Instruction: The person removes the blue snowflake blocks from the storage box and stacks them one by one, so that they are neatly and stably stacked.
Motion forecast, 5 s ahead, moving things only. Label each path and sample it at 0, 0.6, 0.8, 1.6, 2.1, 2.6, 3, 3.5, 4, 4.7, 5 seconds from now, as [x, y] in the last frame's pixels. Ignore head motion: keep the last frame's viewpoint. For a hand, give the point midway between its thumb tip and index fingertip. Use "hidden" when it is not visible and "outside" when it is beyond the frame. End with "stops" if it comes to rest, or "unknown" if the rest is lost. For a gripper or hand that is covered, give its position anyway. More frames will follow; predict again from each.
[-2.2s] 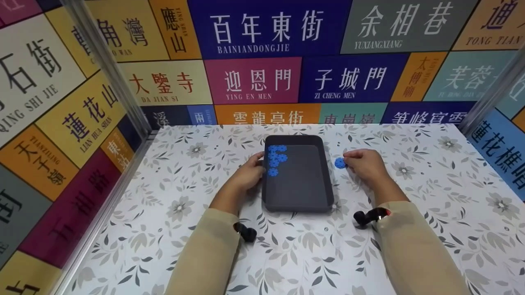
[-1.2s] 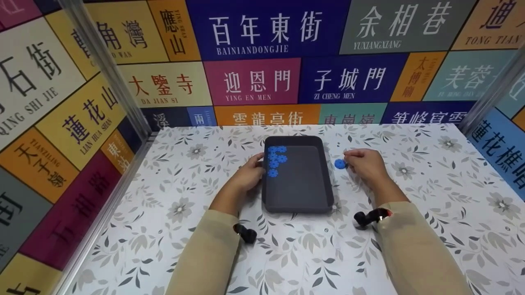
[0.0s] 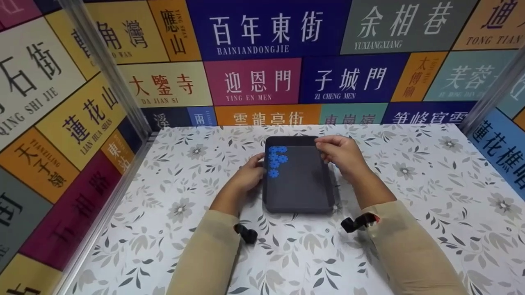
blue snowflake block: [283, 159] [283, 159] [283, 159] [283, 159] [283, 159] [283, 158] [283, 155] [280, 135] [302, 135] [336, 149] [341, 156]
right hand: [319, 139] [296, 128] [293, 131] [288, 146] [286, 155] [286, 155] [287, 152] [287, 128] [310, 127] [345, 142] [349, 149]

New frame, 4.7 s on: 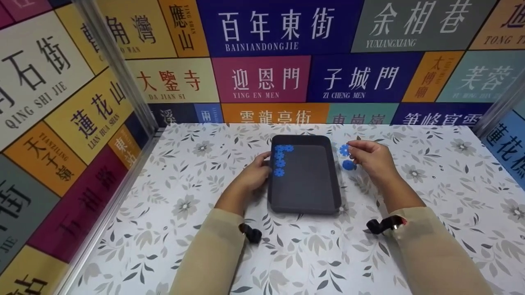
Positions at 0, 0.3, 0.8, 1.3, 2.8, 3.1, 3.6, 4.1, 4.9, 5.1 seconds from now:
blue snowflake block: [345, 150] [349, 157] [349, 162] stops
right hand: [353, 142] [358, 149] [357, 152] [357, 155] [358, 150] [355, 147] [340, 148] [326, 150] [316, 128] [313, 120]

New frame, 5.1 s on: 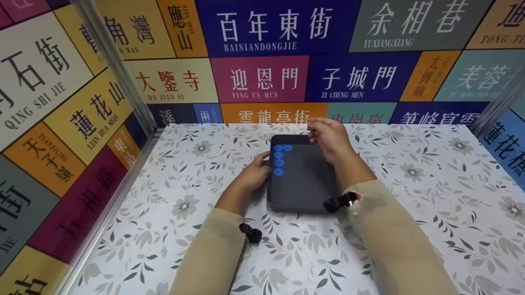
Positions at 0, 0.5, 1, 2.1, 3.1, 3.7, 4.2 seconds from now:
blue snowflake block: [288, 147] [288, 147] [288, 147] [288, 150] [284, 141] [301, 125] [331, 142]
right hand: [312, 119] [297, 125] [294, 136] [295, 145] [290, 132] [309, 118] [339, 134]

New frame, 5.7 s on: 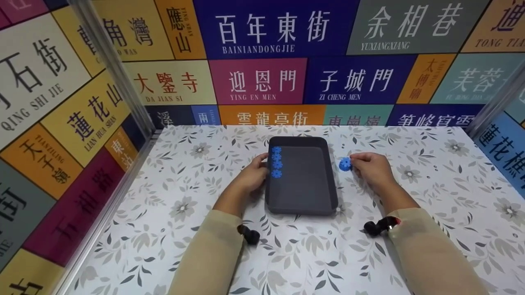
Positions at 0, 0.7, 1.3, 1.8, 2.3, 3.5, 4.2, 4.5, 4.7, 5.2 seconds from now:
blue snowflake block: [276, 174] [276, 174] [276, 174] [276, 174] [276, 174] [276, 174] [276, 174] [275, 173] [275, 172] [273, 162]
right hand: [355, 155] [355, 155] [347, 150] [327, 147] [304, 137] [276, 144] [280, 167] [281, 169] [281, 169] [277, 155]

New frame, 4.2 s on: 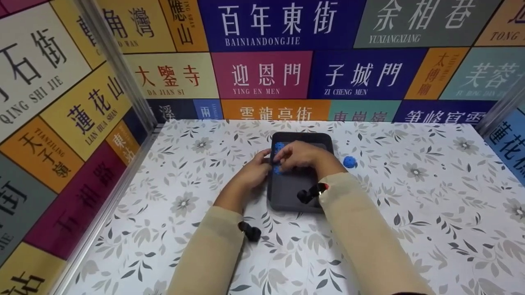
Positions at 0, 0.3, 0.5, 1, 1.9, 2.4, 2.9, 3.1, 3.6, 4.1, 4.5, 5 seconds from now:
blue snowflake block: [277, 170] [277, 169] [277, 168] [276, 159] [288, 138] [332, 146] [349, 147] [349, 153] [349, 158] stops
right hand: [283, 163] [284, 165] [284, 165] [280, 151] [296, 130] [340, 138] [358, 142] [357, 146] [358, 150] stops

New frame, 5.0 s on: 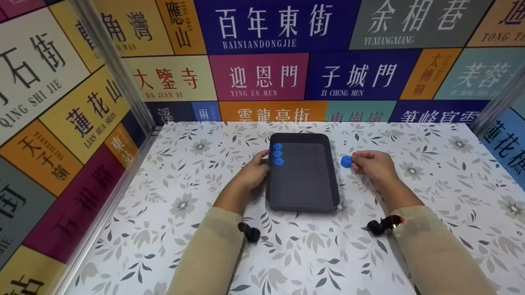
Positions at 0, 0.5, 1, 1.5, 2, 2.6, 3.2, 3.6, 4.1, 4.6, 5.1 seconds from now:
right hand: [357, 152] [357, 148] [343, 141] [316, 131] [300, 114] [294, 124] [284, 150] [284, 157] [284, 158] [284, 159] [284, 154]

